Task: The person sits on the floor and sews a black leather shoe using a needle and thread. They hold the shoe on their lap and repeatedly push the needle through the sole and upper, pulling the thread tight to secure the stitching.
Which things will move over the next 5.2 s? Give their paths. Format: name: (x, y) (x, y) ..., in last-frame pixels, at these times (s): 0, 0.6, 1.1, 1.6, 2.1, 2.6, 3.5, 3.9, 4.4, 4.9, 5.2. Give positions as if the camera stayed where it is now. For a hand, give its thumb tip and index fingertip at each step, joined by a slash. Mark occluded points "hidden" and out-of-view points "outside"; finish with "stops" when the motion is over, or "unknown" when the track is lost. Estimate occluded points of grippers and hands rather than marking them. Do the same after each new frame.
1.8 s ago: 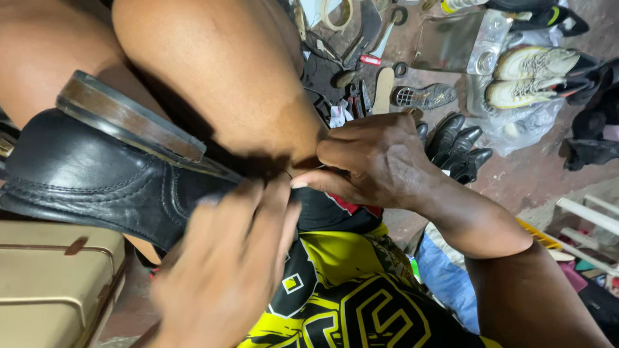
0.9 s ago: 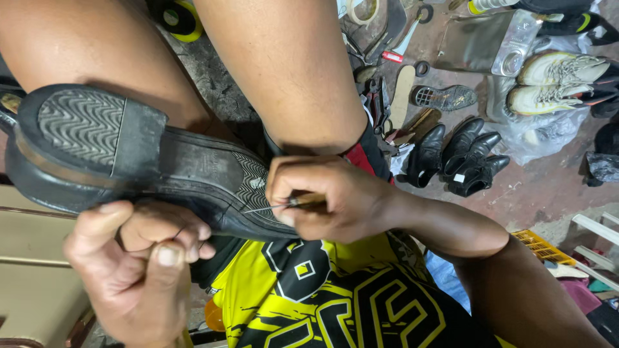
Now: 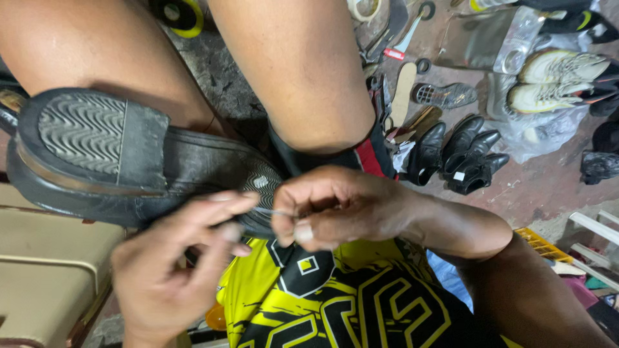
black leather shoe: (140, 162) (157, 158) (248, 149) (133, 168) (144, 165) (141, 154) (153, 169) (169, 177) (166, 173) (158, 164) (157, 190)
wooden-handled stitching awl: (285, 212) (292, 201) (297, 192) (282, 184) (282, 185) (283, 179) (281, 185) (333, 142) (277, 136) (270, 146) (324, 138)
black thread: (237, 215) (268, 150) (311, 120) (306, 118) (321, 117) (337, 117) (333, 113) (321, 91) (329, 97) (337, 105) (303, 109)
left hand: (232, 234)/(217, 199) (273, 242)/(208, 165) (266, 192)/(228, 96) (161, 268)/(81, 212) (167, 218)/(170, 197) (108, 229)/(97, 212) (190, 223)/(189, 200) (179, 251)/(178, 240) (195, 254)/(195, 216) (203, 231)/(198, 201) (181, 245)/(163, 207)
right hand: (302, 241)/(295, 245) (350, 56)/(351, 53) (329, 186)/(314, 162) (274, 223)/(246, 170) (245, 233)/(237, 167) (248, 223)/(242, 164) (275, 223)/(264, 159) (313, 160)/(324, 169) (267, 152)/(277, 174) (267, 155)/(273, 183) (337, 147)/(318, 136)

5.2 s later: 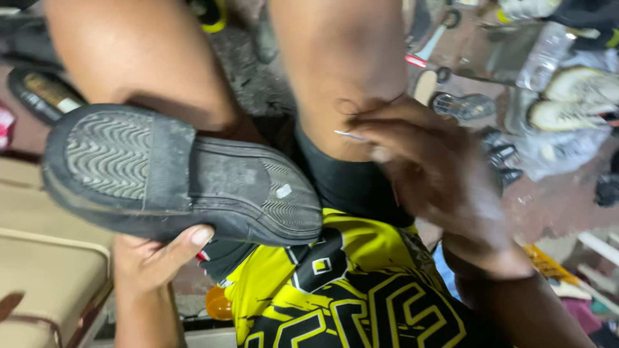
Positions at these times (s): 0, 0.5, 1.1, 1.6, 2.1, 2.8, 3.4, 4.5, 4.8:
black leather shoe: (182, 176) (169, 188) (171, 171) (165, 157) (166, 151) (177, 157) (179, 161) (192, 141) (198, 123)
wooden-handled stitching awl: (360, 138) (272, 203) (279, 187) (273, 170) (280, 172) (291, 175) (296, 172) (315, 157) (320, 153)
black thread: (348, 108) (355, 117) (355, 117) (355, 117) (355, 117) (396, 106) (391, 110) (370, 100) (347, 115)
left hand: (201, 232)/(187, 193) (193, 240)/(178, 194) (221, 233)/(211, 200) (243, 225)/(228, 194) (253, 217)/(228, 176) (106, 206)/(111, 191) (111, 194)/(125, 194) (216, 191)/(221, 167) (222, 176)/(225, 153)
right hand: (372, 148)/(354, 136) (294, 221)/(262, 213) (316, 213)/(272, 195) (302, 199)/(264, 182) (275, 198)/(262, 179) (288, 178)/(282, 175) (290, 184)/(280, 176) (305, 183)/(301, 162) (318, 172)/(352, 145)

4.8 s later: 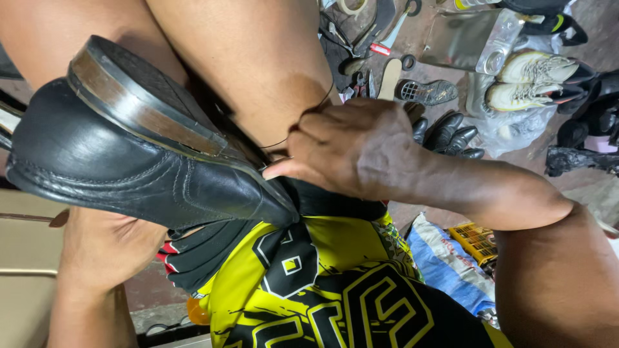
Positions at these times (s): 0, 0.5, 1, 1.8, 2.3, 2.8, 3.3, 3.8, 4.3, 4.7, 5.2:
black leather shoe: (150, 143) (163, 141) (163, 136) (125, 169) (145, 162) (137, 154) (139, 165) (132, 170) (141, 172) (154, 174) (159, 175)
wooden-handled stitching awl: (280, 160) (320, 144) (292, 191) (296, 212) (283, 205) (270, 199) (283, 189) (274, 186) (277, 192) (278, 205) (345, 160)
black thread: (300, 126) (301, 132) (345, 106) (238, 228) (296, 124) (315, 108) (316, 110) (322, 111) (319, 115) (318, 108) (289, 172)
left hand: (184, 192)/(184, 169) (132, 223)/(126, 216) (257, 192)/(258, 186) (272, 231)/(232, 177) (276, 234)/(204, 168) (266, 225)/(236, 184) (161, 207)/(166, 194) (5, 237)/(17, 244) (189, 220)/(179, 185) (196, 213)/(188, 190) (182, 236)/(181, 225)
right hand: (280, 180)/(311, 150) (318, 152)/(367, 140) (298, 217)/(297, 167) (272, 235)/(277, 218) (489, 23)/(486, 29) (286, 193)/(262, 167) (250, 231)/(238, 168) (242, 229)/(232, 171) (252, 233)/(234, 168) (264, 243)/(239, 155) (308, 174)/(320, 173)

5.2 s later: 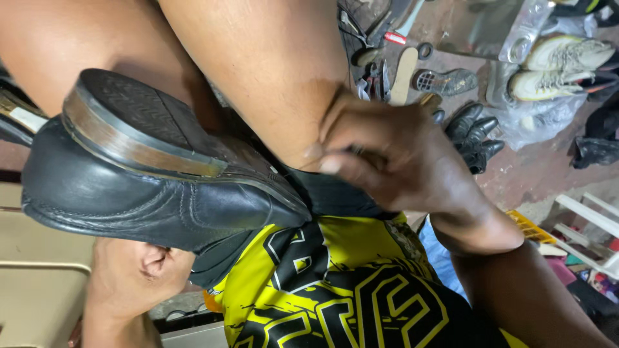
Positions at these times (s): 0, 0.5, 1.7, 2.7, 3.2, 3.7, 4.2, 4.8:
black leather shoe: (160, 169) (162, 184) (135, 187) (129, 179) (138, 167) (129, 161) (133, 173) (144, 169)
wooden-handled stitching awl: (358, 152) (305, 157) hidden (228, 185) (238, 171) (242, 179) (245, 186) (265, 169)
black thread: (295, 166) (339, 84) (290, 183) (341, 103) (341, 103) (341, 103) (346, 96) (347, 102)
left hand: (185, 233)/(184, 222) (202, 233)/(200, 202) (160, 243)/(133, 196) (194, 240)/(162, 202) (214, 233)/(178, 202) (219, 226)/(175, 184) (27, 222)/(39, 216) (113, 217)/(114, 202)
right hand: (315, 169)/(330, 167) (277, 177)/(300, 185) (334, 170)/(310, 159) (266, 201)/(220, 190) (266, 197)/(225, 186) (245, 198)/(224, 180) (249, 190)/(237, 181) (252, 178)/(240, 176)

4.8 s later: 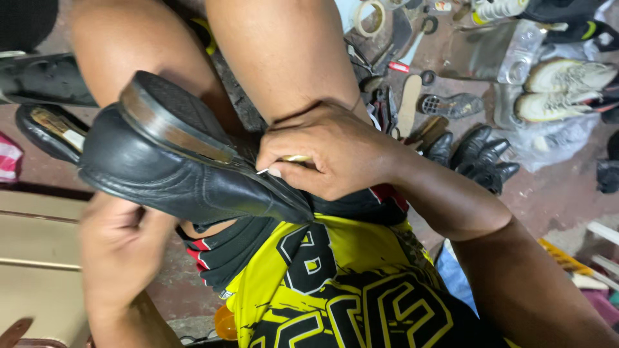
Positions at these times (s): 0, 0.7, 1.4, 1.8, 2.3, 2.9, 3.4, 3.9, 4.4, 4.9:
black leather shoe: (192, 159) (188, 165) (193, 150) (187, 151) (192, 140) (199, 133) (175, 134) (184, 138) (192, 136) (182, 135)
wooden-handled stitching awl: (288, 160) (259, 175) (276, 162) (301, 148) (347, 142) (365, 184) (283, 183) (288, 172) (293, 161) (298, 151)
black thread: (356, 104) (342, 111) (289, 125) (303, 127) (303, 148) (281, 176) (263, 194) (308, 130) (331, 90) (326, 88)
left hand: (162, 202)/(164, 190) (210, 207)/(210, 184) (202, 202)/(210, 188) (204, 195)/(202, 183) (277, 212)/(261, 185) (256, 186)/(246, 166) (293, 205)/(252, 134) (296, 203)/(244, 130) (230, 195)/(222, 169) (200, 179)/(189, 187)
right hand: (278, 168)/(268, 166) (278, 183)/(268, 173) (289, 170)/(289, 148) (287, 172)/(330, 140) (330, 156)/(354, 139) (355, 218)/(357, 214) (279, 195)/(280, 179) (470, 41)/(464, 48) (322, 149)/(299, 121) (262, 195)/(258, 124)

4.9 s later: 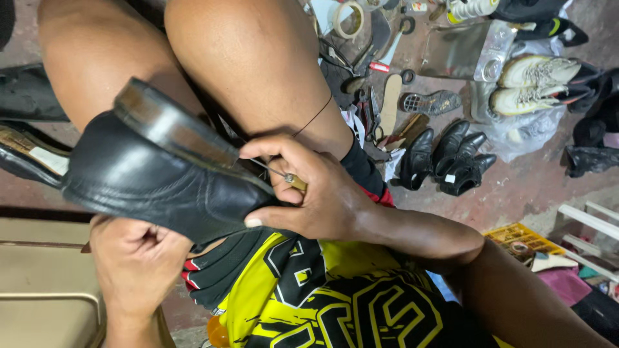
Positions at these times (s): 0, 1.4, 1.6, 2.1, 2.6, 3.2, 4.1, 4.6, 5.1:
black leather shoe: (174, 172) (152, 186) (159, 179) (178, 186) (180, 186) (176, 209) (115, 241) (131, 236) (133, 223)
wooden-handled stitching awl: (288, 179) (275, 195) (280, 191) (307, 192) (353, 141) (301, 144) (380, 90) (182, 268) (183, 259)
black thread: (311, 118) (321, 135) (322, 129) (310, 139) (307, 164) (328, 100) (307, 145) (289, 156) (289, 156)
left hand: (193, 209)/(183, 217) (33, 259)/(28, 277) (135, 236)/(124, 230) (202, 225)/(197, 205) (194, 250)/(198, 229) (202, 258)/(201, 225) (115, 292)/(99, 229) (129, 283)/(107, 223) (142, 271)/(115, 229)
right hand: (257, 223)/(249, 155) (244, 238)/(236, 175) (249, 234)/(237, 170) (293, 227)/(267, 143) (324, 159)/(336, 172) (277, 158)/(296, 172) (370, 92)/(358, 84) (225, 270)/(183, 266) (228, 263)/(187, 254)

